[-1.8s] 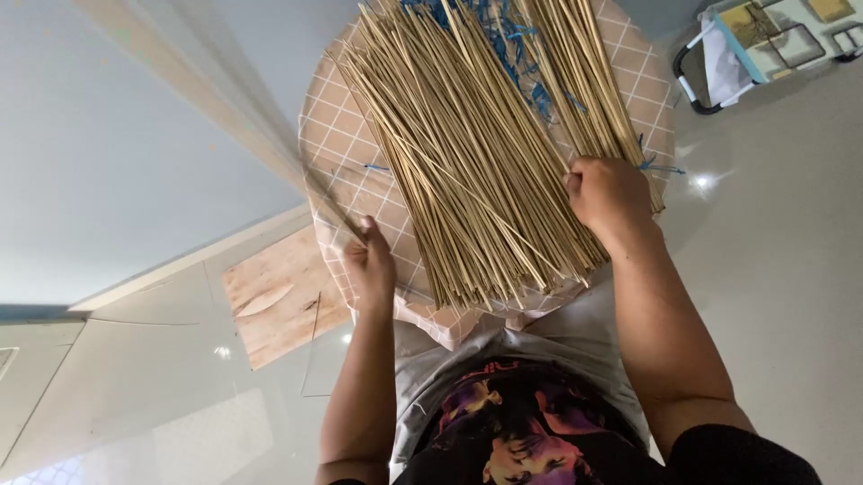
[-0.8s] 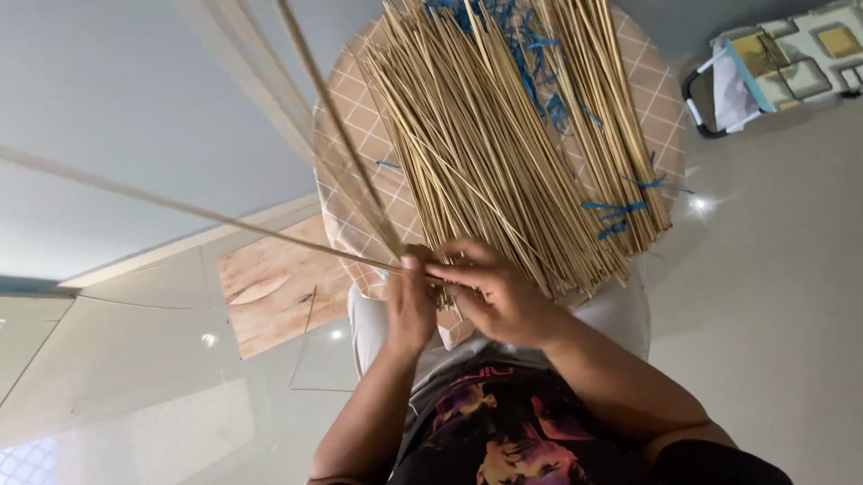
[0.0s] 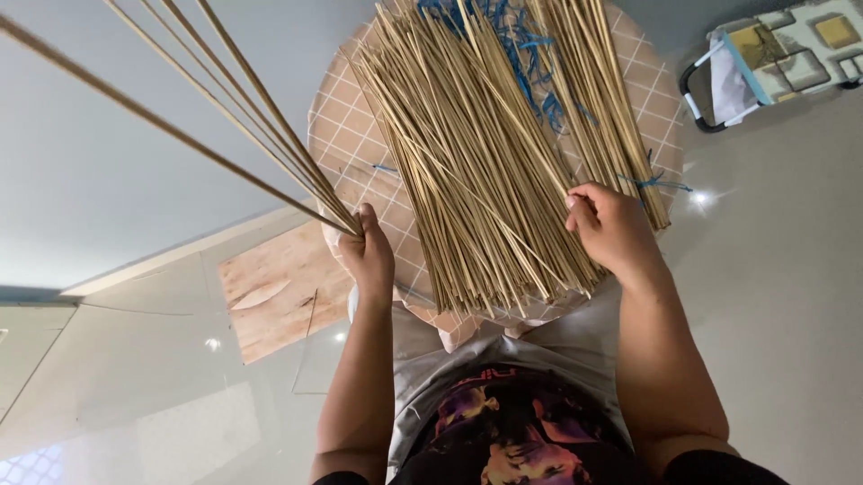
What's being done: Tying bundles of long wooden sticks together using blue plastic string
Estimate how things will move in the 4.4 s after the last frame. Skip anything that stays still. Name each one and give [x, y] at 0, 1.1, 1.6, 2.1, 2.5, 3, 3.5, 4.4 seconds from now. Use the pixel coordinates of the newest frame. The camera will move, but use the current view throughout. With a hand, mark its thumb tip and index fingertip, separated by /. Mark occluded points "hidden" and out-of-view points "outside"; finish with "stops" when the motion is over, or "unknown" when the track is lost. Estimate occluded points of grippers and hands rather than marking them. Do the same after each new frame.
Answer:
bundle of long wooden sticks: [249, 128] [226, 147] [303, 130] [284, 122] [269, 116] [296, 116] [476, 135] [245, 141]
single long wooden stick: hidden hidden hidden [526, 97] [533, 121] [517, 103] hidden hidden
left hand: [364, 207]/[377, 241] [352, 212]/[372, 245] [371, 213]/[380, 246] [366, 211]/[375, 246] [369, 214]/[377, 247] [397, 214]/[405, 244] [459, 260]/[460, 265] [364, 210]/[372, 243]
right hand: [571, 202]/[564, 205] [556, 215]/[562, 208] [548, 212]/[552, 206] [569, 195]/[566, 191] [549, 203]/[557, 189] [540, 200]/[529, 186] [443, 251]/[444, 249] [533, 197]/[527, 193]

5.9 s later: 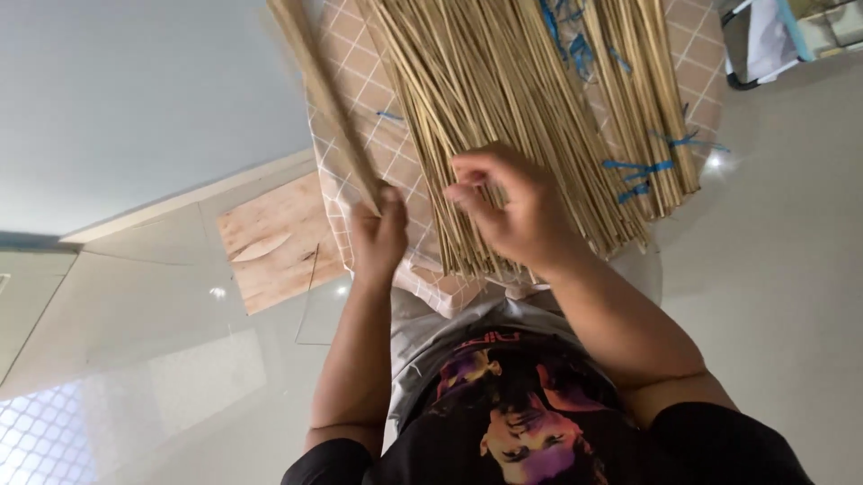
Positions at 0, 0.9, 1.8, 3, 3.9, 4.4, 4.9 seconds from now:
bundle of long wooden sticks: [328, 101] [182, 215] [213, 227] [225, 231] [320, 369] [270, 309] [287, 126]
left hand: [389, 192]/[406, 217] [311, 184]/[351, 222] [334, 221]/[368, 254] [370, 212]/[394, 258] [408, 308]/[421, 325] [417, 297]/[417, 327] [428, 316]/[395, 293]
right hand: [448, 186]/[451, 163] [495, 214]/[486, 208] [452, 266]/[455, 255] [467, 257]/[442, 232] [497, 213]/[456, 220] [487, 315]/[492, 341] [498, 259]/[500, 259]

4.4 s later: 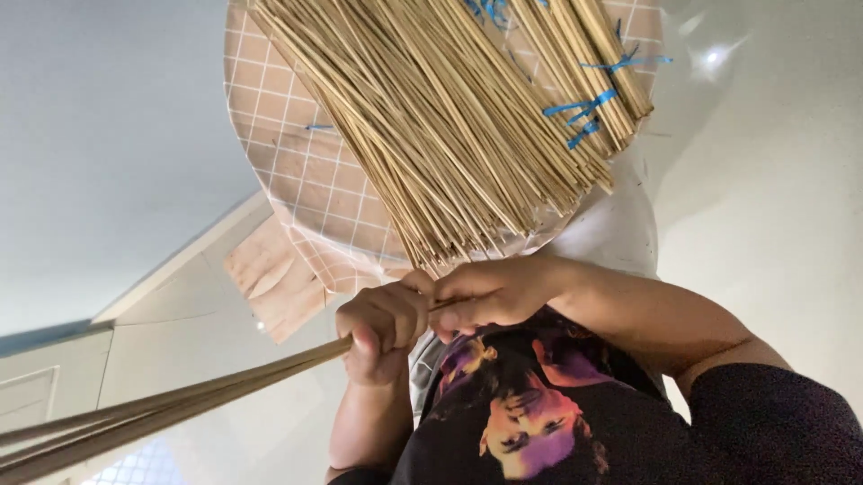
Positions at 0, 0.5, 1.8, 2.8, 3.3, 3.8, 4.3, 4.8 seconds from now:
bundle of long wooden sticks: [202, 393] [182, 188] [275, 330] [264, 317] [288, 315] [326, 315] [371, 306] [370, 292]
single long wooden stick: hidden hidden hidden [359, 97] [305, 293] hidden hidden hidden
left hand: [345, 338]/[371, 355] [383, 337]/[338, 328] [368, 238]/[355, 251] [383, 244]/[367, 246] [395, 244]/[377, 250] [396, 258]/[389, 239] [404, 264]/[418, 290] [414, 260]/[409, 262]
right hand: [442, 319]/[456, 341] [448, 251]/[453, 249] [503, 127]/[506, 122] [480, 122]/[466, 122] [478, 181]/[466, 183] [443, 208]/[428, 169] [433, 228]/[411, 194] [425, 242]/[404, 232]

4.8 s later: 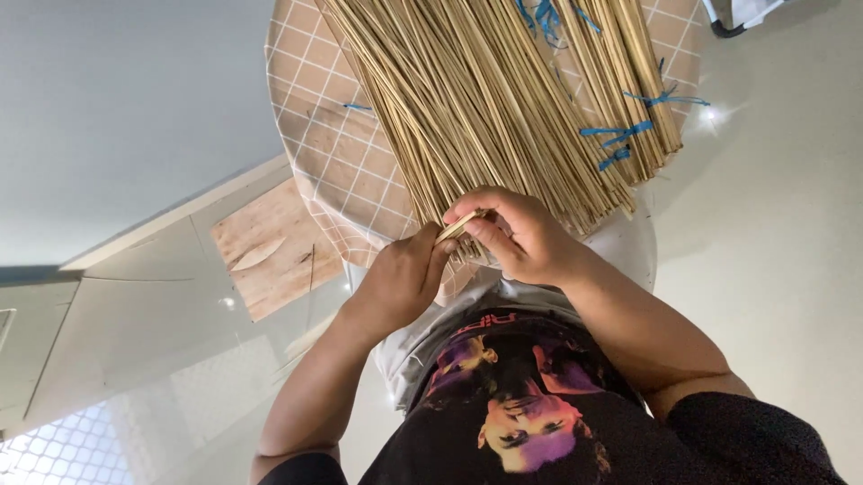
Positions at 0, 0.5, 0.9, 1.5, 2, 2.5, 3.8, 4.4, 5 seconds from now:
bundle of long wooden sticks: [405, 267] [312, 346] [320, 334] [299, 336] [255, 334] [277, 290] [307, 265] [352, 248] [377, 285]
piece of blue plastic string: hidden hidden hidden hidden hidden hidden outside [532, 136] [468, 243]
left hand: [453, 244]/[443, 247] [451, 281]/[443, 300] [459, 280]/[436, 301] [451, 291]/[440, 299] [438, 287]/[425, 287] [446, 236]/[436, 235] [396, 175]/[386, 178] [420, 180]/[411, 200] [447, 233]/[447, 233]
right hand: [470, 227]/[452, 213] [466, 273]/[472, 261] [464, 268]/[481, 264] [469, 277]/[461, 277] [461, 283]/[461, 282] [463, 212]/[464, 211] outside [501, 89]/[495, 86] [481, 185]/[460, 186]

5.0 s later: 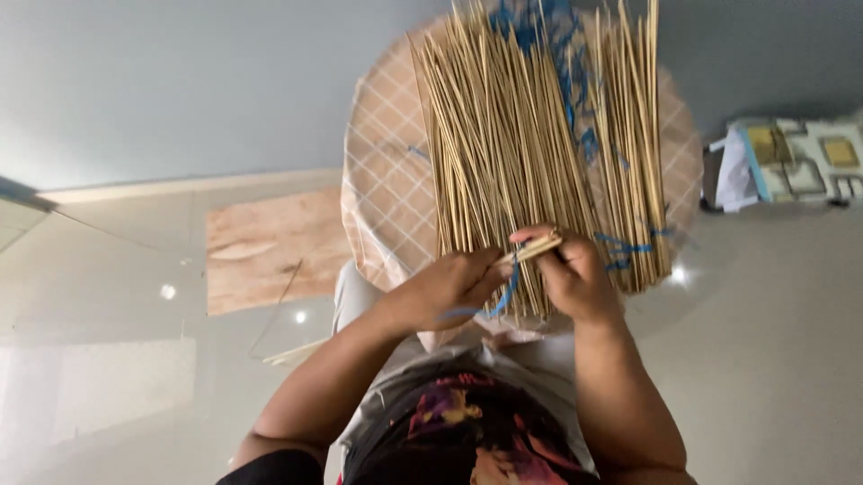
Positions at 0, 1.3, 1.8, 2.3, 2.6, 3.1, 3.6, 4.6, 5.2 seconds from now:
bundle of long wooden sticks: [411, 299] [388, 289] [346, 300] [361, 324] [338, 312] [388, 147] [505, 144] [509, 194] [517, 203]
piece of blue plastic string: [507, 291] [530, 312] [482, 296] [474, 289] [481, 296] [548, 295] [599, 288] [527, 264] [540, 264]
left hand: [500, 276]/[493, 276] [505, 299]/[533, 271] [472, 282]/[488, 268] [470, 282]/[470, 269] [473, 284]/[477, 276] [553, 276]/[553, 284] [580, 287]/[591, 273] [518, 266]/[518, 263] [532, 272]/[538, 265]
right hand: [531, 247]/[513, 242] [574, 287]/[567, 289] [522, 308]/[501, 307] [499, 293]/[492, 284] [496, 288]/[501, 298] [543, 300]/[533, 302] [583, 290]/[569, 295] [527, 271]/[554, 251] [531, 276]/[531, 261]

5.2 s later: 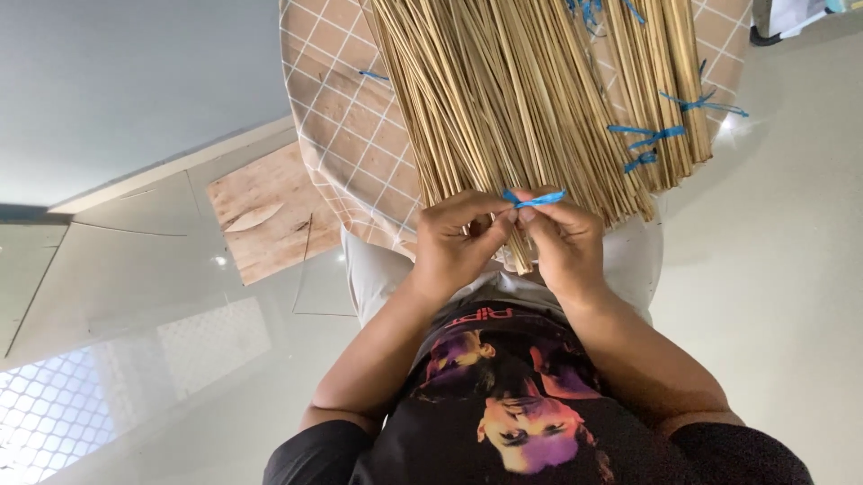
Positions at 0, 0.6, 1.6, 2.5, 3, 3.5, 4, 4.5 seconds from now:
bundle of long wooden sticks: [483, 135] [477, 139] [485, 140] [436, 115] [196, 70] [279, 98] [704, 4] [678, 17]
piece of blue plastic string: [526, 201] [524, 226] [517, 221] [483, 262] [378, 164] [488, 280] [688, 111] [686, 133]
left hand: [514, 214]/[517, 207] [502, 228]/[480, 199] [472, 218]/[485, 211] [455, 200]/[467, 169] [334, 100]/[346, 153] [435, 193]/[438, 234] [439, 171]/[407, 164] [456, 174]/[406, 158]
right hand: [521, 214]/[519, 197] [517, 234]/[517, 230] [561, 229]/[551, 220] [483, 297]/[491, 246] [515, 266]/[532, 209] [490, 268]/[479, 278] [688, 124]/[699, 141] [689, 142]/[695, 150]

